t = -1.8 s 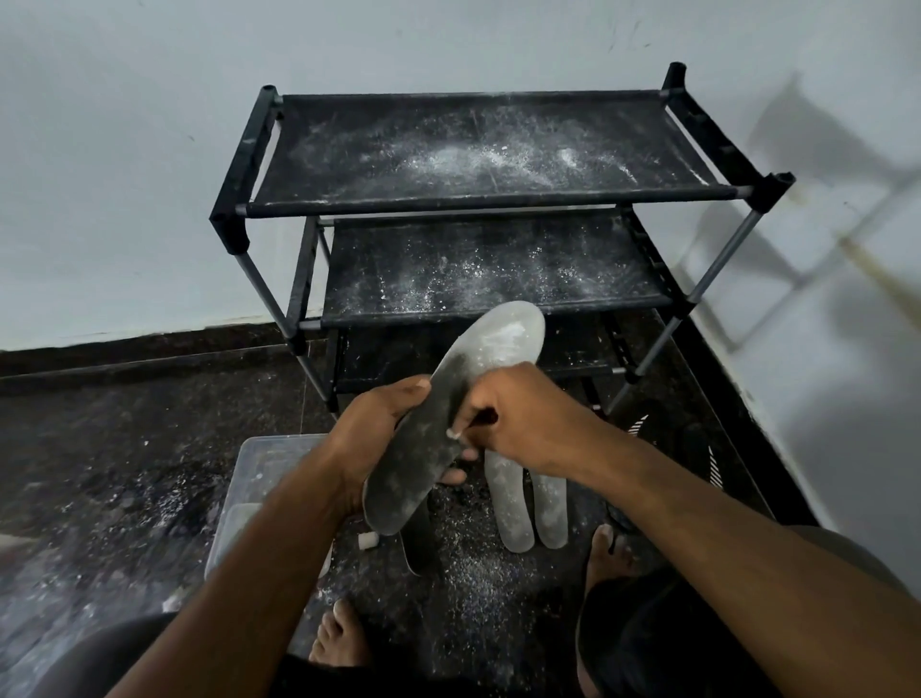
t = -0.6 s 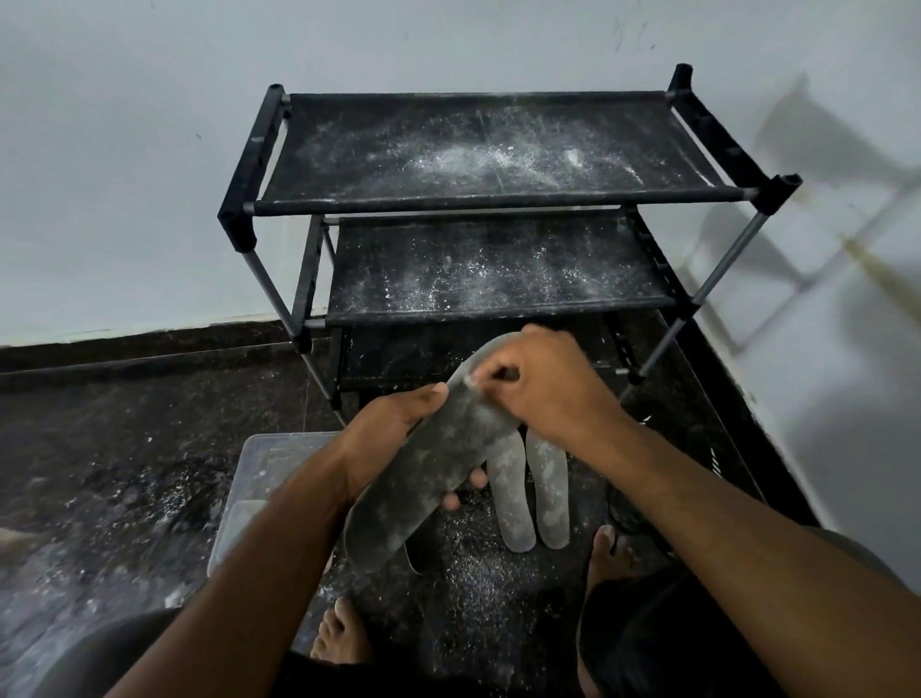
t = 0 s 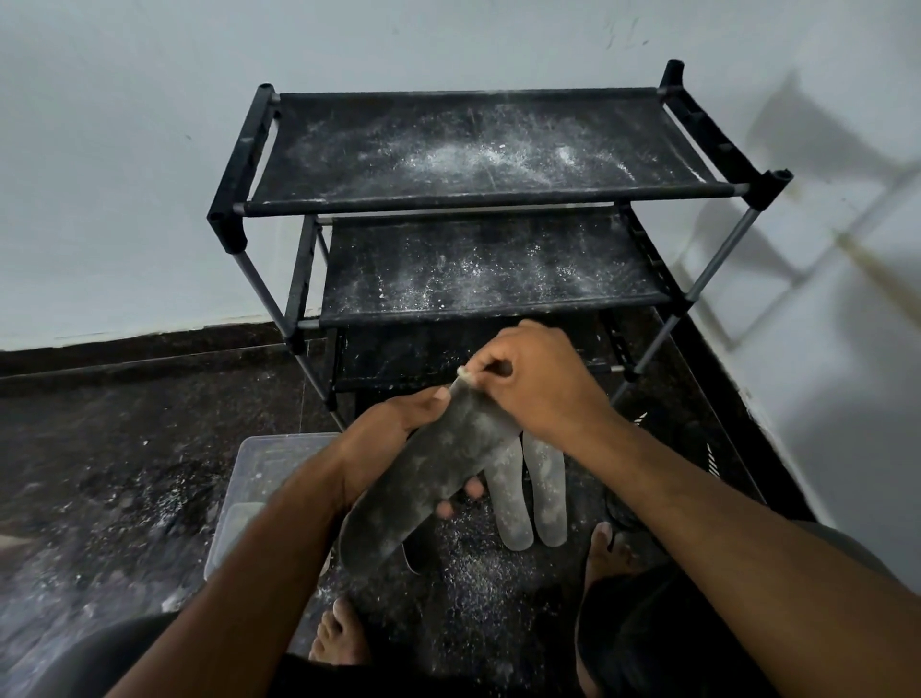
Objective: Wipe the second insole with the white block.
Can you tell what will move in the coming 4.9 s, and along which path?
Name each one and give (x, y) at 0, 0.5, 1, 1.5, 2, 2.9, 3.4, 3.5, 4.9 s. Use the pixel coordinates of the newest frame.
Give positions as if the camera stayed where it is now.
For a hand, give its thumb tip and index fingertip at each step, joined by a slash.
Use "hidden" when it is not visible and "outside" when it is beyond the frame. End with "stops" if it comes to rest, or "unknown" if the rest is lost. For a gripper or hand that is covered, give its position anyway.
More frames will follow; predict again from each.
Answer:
dusty dark grey insole: (436, 453) (434, 453) (432, 447) (429, 445) (429, 438) (433, 435) (429, 436) (431, 431) (424, 411)
small white block: (463, 373) (465, 371) (474, 365) (458, 394) (492, 357) (474, 386) (448, 413) (473, 382) (460, 389)
left hand: (453, 393)/(490, 405) (453, 391)/(490, 401) (448, 386)/(485, 397) (444, 381)/(480, 401) (442, 378)/(478, 403) (435, 375)/(470, 394) (435, 377)/(468, 403) (435, 373)/(471, 402) (418, 359)/(461, 387)
right hand: (465, 374)/(465, 374) (469, 376)/(465, 374) (474, 369)/(472, 367) (461, 397)/(458, 393) (489, 362)/(491, 360) (473, 391)/(472, 387) (451, 418)/(450, 416) (471, 388)/(474, 384) (461, 395)/(465, 393)

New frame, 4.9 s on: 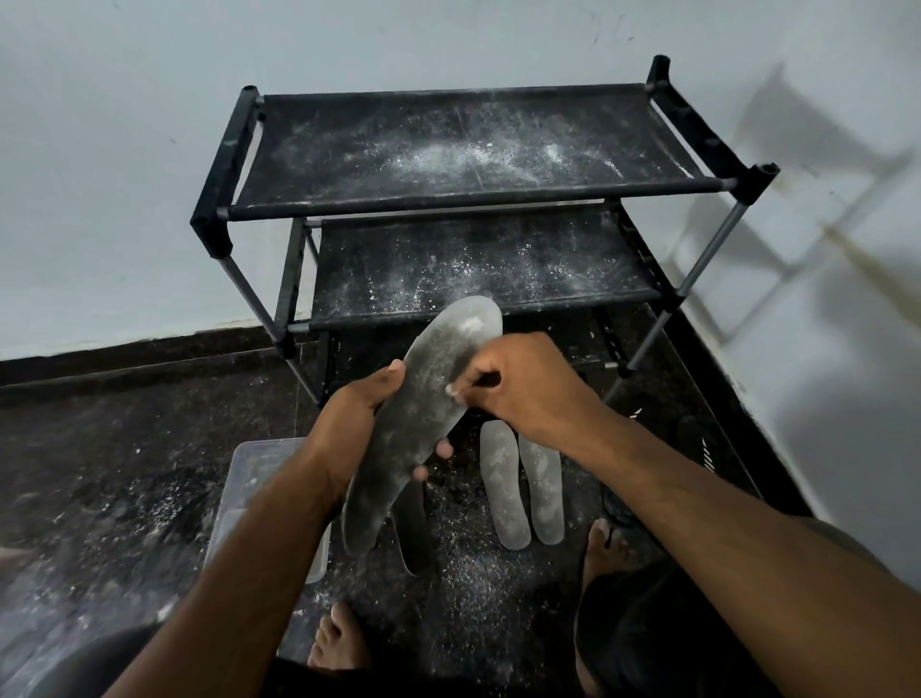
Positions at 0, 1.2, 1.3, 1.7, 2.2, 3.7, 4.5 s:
dusty dark grey insole: (414, 413) (416, 413) (412, 417) (417, 417) (417, 433) (429, 464) (421, 483)
small white block: (450, 390) (446, 394) (427, 424) (434, 401) (419, 409) (451, 355) (435, 364)
left hand: (407, 361)/(451, 388) (403, 360)/(445, 387) (404, 363)/(449, 391) (404, 362)/(452, 396) (420, 370)/(462, 402) (426, 363)/(488, 393) (432, 371)/(486, 412)
right hand: (452, 396)/(456, 394) (446, 403)/(445, 399) (431, 425)/(431, 426) (433, 403)/(437, 403) (425, 419)/(422, 413) (457, 386)/(438, 382) (443, 365)/(436, 363)

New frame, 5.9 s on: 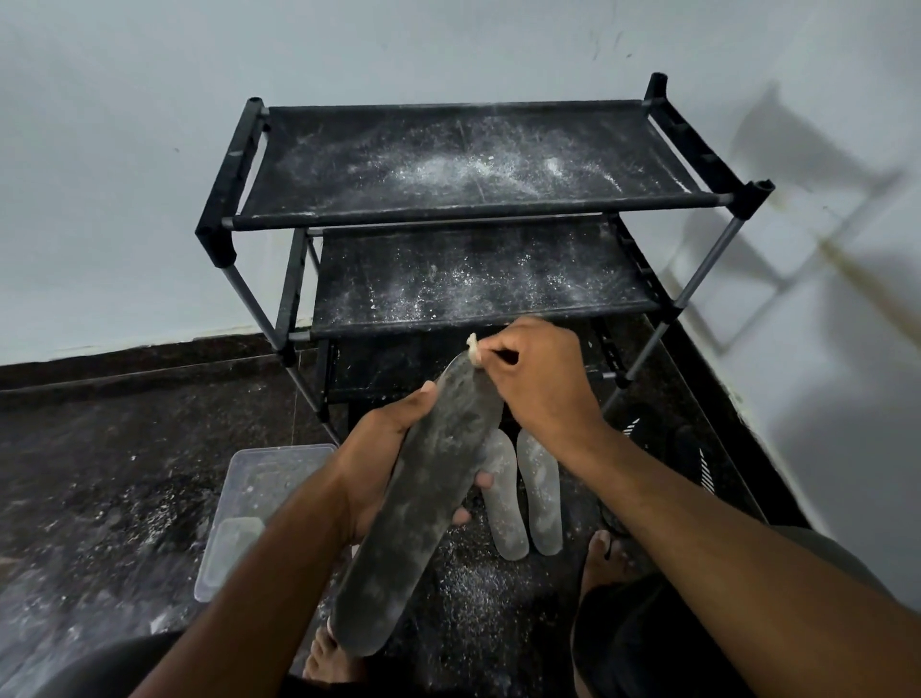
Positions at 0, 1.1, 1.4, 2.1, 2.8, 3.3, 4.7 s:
dusty dark grey insole: (426, 486) (417, 482) (414, 479) (410, 477) (406, 471) (406, 465) (418, 467)
small white block: (473, 350) (477, 360) (473, 367) (471, 372) (447, 431) (453, 398) (427, 398)
left hand: (437, 383)/(491, 429) (427, 374)/(480, 420) (421, 373)/(473, 414) (414, 370)/(469, 415) (402, 367)/(458, 404) (400, 363)/(458, 399) (406, 368)/(462, 397)
right hand: (473, 351)/(472, 346) (475, 359)/(475, 363) (470, 366)/(470, 370) (467, 377)/(472, 385) (445, 432)/(452, 433) (449, 408)/(458, 412) (432, 400)/(435, 405)

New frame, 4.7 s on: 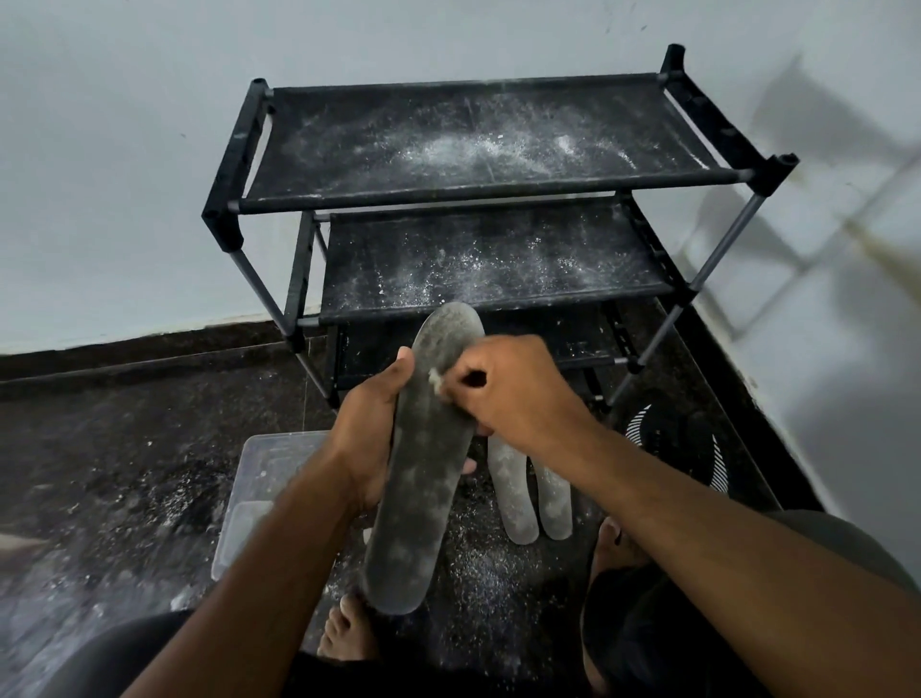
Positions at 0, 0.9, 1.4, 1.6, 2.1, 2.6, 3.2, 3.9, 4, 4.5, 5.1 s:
dusty dark grey insole: (427, 450) (423, 455) (425, 425) (430, 425) (433, 432) (428, 407) (431, 399) (438, 380) (436, 372) (417, 366) (415, 348)
small white block: (436, 381) (407, 419) (433, 369) (432, 363) (397, 414) (422, 380) (434, 369) (459, 344) (458, 345) (423, 414) (432, 367)
left hand: (414, 351)/(472, 380) (416, 347)/(472, 374) (420, 350)/(472, 368) (421, 347)/(474, 362) (420, 350)/(466, 361) (414, 339)/(467, 354) (406, 338)/(467, 355) (409, 339)/(461, 360) (406, 338)/(457, 359) (379, 338)/(438, 358) (390, 321)/(446, 341)
right hand: (442, 383)/(445, 388) (418, 420)/(416, 419) (436, 376)/(439, 380) (435, 368)/(438, 373) (404, 417)/(404, 415) (428, 385)/(426, 386) (436, 374)/(437, 380) (463, 351)/(463, 355) (461, 353)/(462, 356) (424, 415)/(429, 418) (435, 374)/(438, 378)

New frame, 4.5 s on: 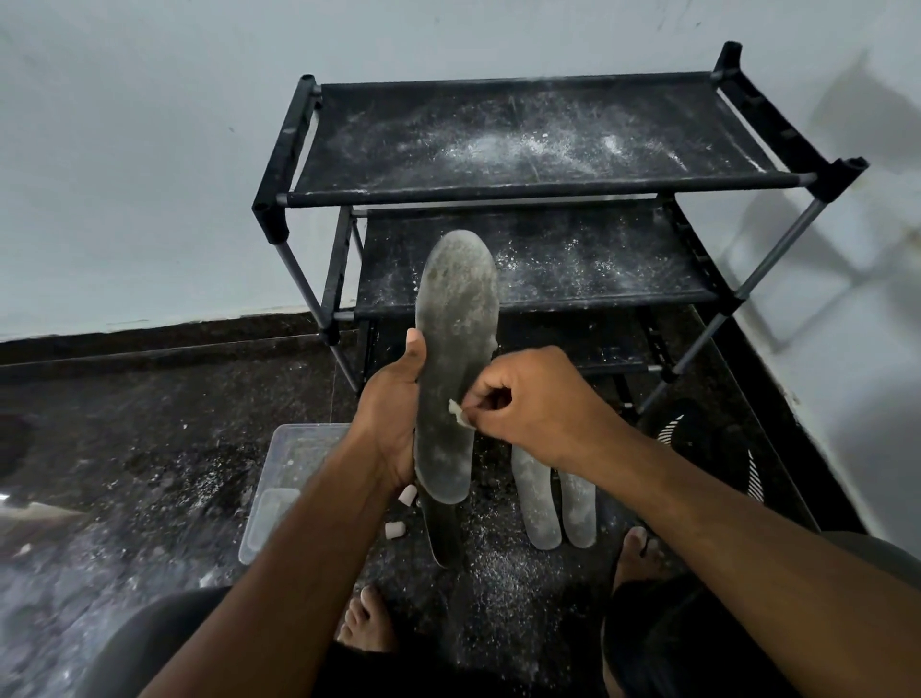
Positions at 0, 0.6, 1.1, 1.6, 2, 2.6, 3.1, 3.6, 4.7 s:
dusty dark grey insole: (453, 364) (453, 346) (438, 323) (442, 333) (439, 329) (433, 338) (446, 352) (446, 348) (479, 364)
small white block: (459, 413) (470, 366) (456, 377) (449, 436) (460, 425) (441, 428) (436, 448) (445, 442) (493, 372)
left hand: (417, 335)/(473, 357) (430, 318)/(485, 340) (402, 319)/(473, 334) (406, 321)/(483, 338) (402, 321)/(484, 337) (401, 329)/(486, 339) (413, 334)/(496, 348) (412, 331)/(493, 342) (446, 352)/(495, 368)
right hand: (460, 414)/(465, 417) (473, 373)/(475, 377) (459, 378)/(460, 384) (453, 433)/(453, 438) (462, 427)/(463, 434) (443, 429)/(444, 435) (440, 448)/(440, 453) (440, 442)/(443, 450) (492, 376)/(495, 380)

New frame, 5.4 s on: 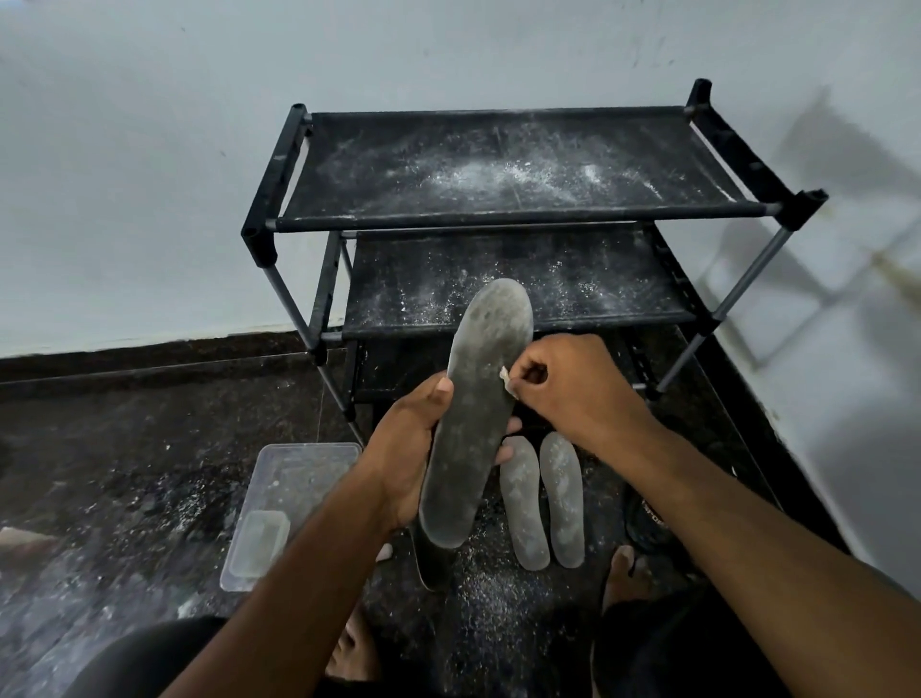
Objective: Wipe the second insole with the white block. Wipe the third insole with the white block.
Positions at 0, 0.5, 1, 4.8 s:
dusty dark grey insole: (473, 410) (488, 450) (487, 454) (465, 489)
small white block: (507, 379) (488, 373) (506, 358) (550, 511)
left hand: (453, 381)/(489, 380) (495, 405)/(523, 382) (495, 410)/(519, 377) (496, 489)/(498, 491)
right hand: (506, 379)/(508, 390) (498, 373)/(494, 383) (509, 359)/(507, 368) (547, 507)/(544, 501)

